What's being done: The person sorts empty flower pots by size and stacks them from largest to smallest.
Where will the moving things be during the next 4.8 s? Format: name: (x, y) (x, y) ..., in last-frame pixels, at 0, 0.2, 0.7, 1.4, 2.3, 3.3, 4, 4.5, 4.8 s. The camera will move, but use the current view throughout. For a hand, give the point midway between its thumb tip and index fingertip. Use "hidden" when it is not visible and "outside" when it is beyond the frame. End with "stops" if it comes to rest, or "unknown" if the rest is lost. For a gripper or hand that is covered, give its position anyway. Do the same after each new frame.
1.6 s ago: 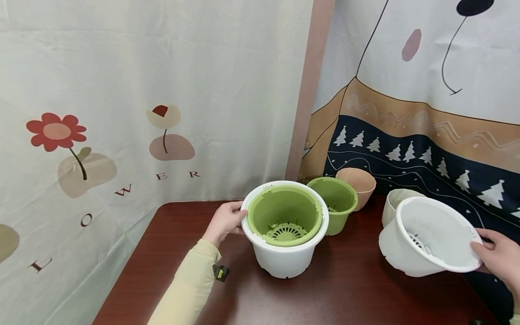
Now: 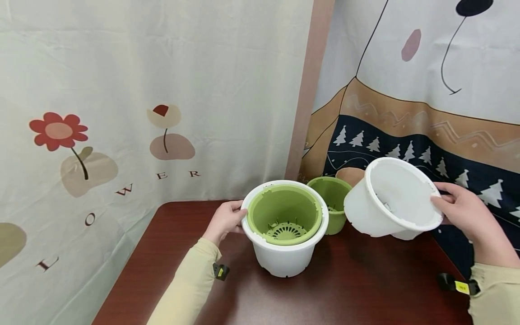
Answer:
medium white plastic flower pot: (394, 198) (391, 193) (378, 182) (357, 174) (326, 171) (304, 187) (295, 199) (290, 203) (286, 204)
right hand: (427, 191) (423, 186) (409, 172) (383, 161) (348, 154) (321, 167) (311, 178) (305, 183) (302, 184)

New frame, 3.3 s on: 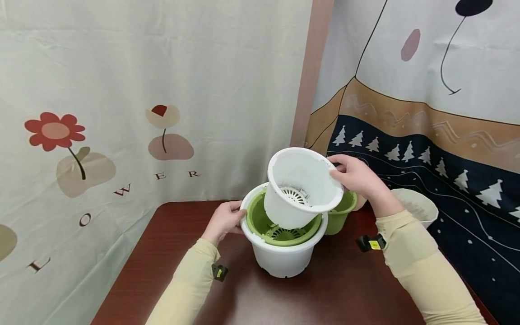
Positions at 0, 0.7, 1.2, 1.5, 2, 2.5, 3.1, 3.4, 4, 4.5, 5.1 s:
medium white plastic flower pot: (303, 187) (294, 199) (290, 203) (286, 205) (283, 208) (281, 209) stops
right hand: (321, 167) (311, 178) (305, 183) (301, 184) (297, 187) (295, 189) (296, 190) (298, 186) (305, 186) (315, 188) (334, 189)

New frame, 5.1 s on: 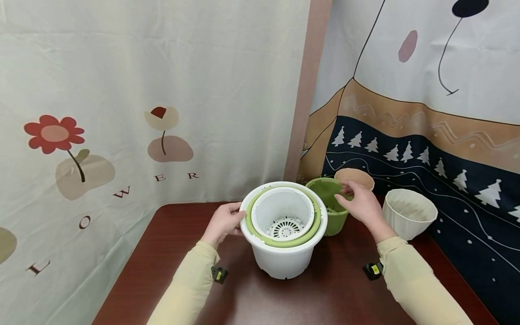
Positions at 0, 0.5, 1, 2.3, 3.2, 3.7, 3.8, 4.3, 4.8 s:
small green plastic flower pot: (331, 204) (331, 204) (331, 204) (334, 205) (334, 204) (336, 205) (338, 206) (343, 206) (347, 206)
right hand: (333, 190) (345, 188) (348, 190) (343, 198) (348, 201) (356, 204) (357, 205) (361, 208) (365, 209)

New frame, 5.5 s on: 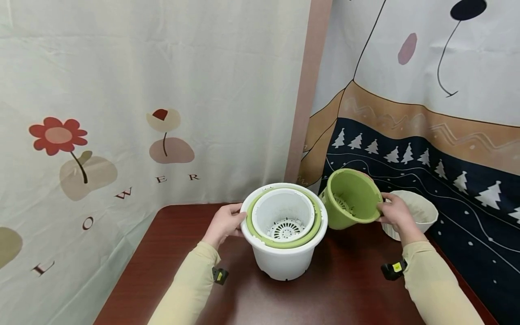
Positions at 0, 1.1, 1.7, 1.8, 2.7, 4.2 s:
small green plastic flower pot: (352, 199) (356, 178) (354, 167) (352, 165) (330, 161) (298, 188)
right hand: (373, 201) (384, 177) (383, 163) (382, 162) (357, 153) (317, 169)

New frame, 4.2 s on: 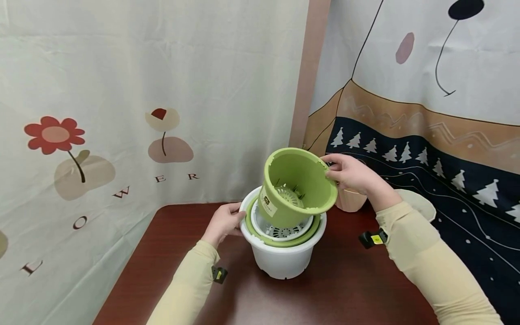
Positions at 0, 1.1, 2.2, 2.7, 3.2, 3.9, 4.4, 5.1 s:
small green plastic flower pot: (297, 187) (287, 199) (282, 203) (284, 203) (284, 203) (284, 204) (282, 208) (282, 209)
right hand: (316, 167) (302, 177) (298, 183) (299, 183) (299, 183) (299, 187) (297, 191) (307, 188)

